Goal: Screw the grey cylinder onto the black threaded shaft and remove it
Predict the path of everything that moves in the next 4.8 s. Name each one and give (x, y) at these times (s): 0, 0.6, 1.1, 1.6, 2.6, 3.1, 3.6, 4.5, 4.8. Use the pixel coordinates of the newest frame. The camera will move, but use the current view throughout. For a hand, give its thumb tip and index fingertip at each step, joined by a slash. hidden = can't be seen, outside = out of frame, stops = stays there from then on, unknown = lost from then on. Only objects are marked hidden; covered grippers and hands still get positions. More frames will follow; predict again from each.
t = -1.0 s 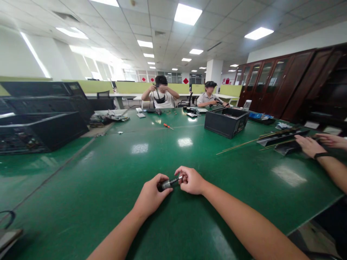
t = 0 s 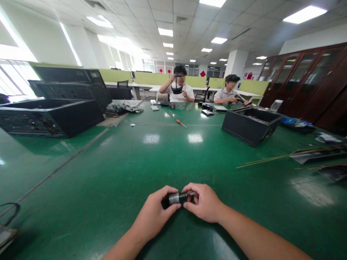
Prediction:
right hand: (187, 206)/(183, 196) (186, 205)/(182, 197) (186, 206)/(183, 199) (184, 203)/(182, 200) (185, 202)/(183, 200) (185, 203)/(183, 201) (186, 202)/(184, 200) (187, 199)/(185, 199) (187, 198)/(185, 197)

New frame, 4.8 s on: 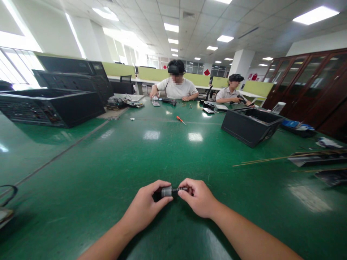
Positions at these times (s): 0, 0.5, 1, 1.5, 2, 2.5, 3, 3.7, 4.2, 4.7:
grey cylinder with black threaded shaft: (168, 191) (167, 191) (167, 190) (166, 190) (165, 189) (165, 188) (165, 188) (164, 188) stops
left hand: (170, 197)/(172, 187) (170, 196)/(171, 187) (169, 195)/(171, 186) (169, 195)/(170, 185) (168, 194)/(169, 185) (169, 193)/(170, 184) (168, 193)/(169, 184) (168, 193)/(169, 184) (166, 192)/(166, 182) (166, 191)/(166, 182)
right hand: (180, 193)/(178, 192) (180, 191)/(179, 192) (180, 190)/(180, 193) (181, 188)/(181, 194) (181, 186)/(181, 193) (182, 185)/(183, 194) (183, 184)/(185, 195) (183, 183)/(185, 195) (183, 182)/(185, 194) (186, 178)/(186, 192)

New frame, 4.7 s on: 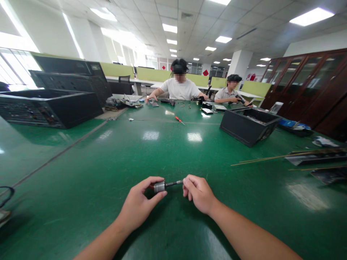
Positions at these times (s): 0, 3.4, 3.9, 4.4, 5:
grey cylinder with black threaded shaft: (161, 186) hidden hidden (135, 203) (171, 194)
right hand: (184, 178)/(184, 192) (187, 173)/(186, 178) (187, 174)/(186, 179) (193, 180)/(189, 175) (190, 195)/(180, 182)

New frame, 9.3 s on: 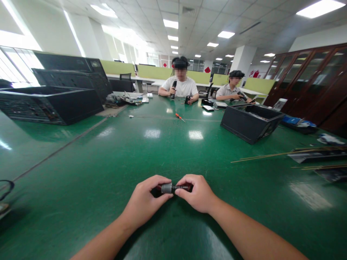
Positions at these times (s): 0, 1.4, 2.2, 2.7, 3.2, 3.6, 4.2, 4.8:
grey cylinder with black threaded shaft: (168, 188) (166, 187) (165, 186) (165, 186) (164, 185) stops
left hand: (170, 192)/(171, 185) (169, 191)/(169, 182) (167, 191)/(168, 182) (168, 190)/(167, 181) (168, 190)/(167, 180) stops
right hand: (177, 191)/(176, 190) (180, 190)/(180, 190) (180, 189)/(180, 188) (181, 188)/(180, 187) stops

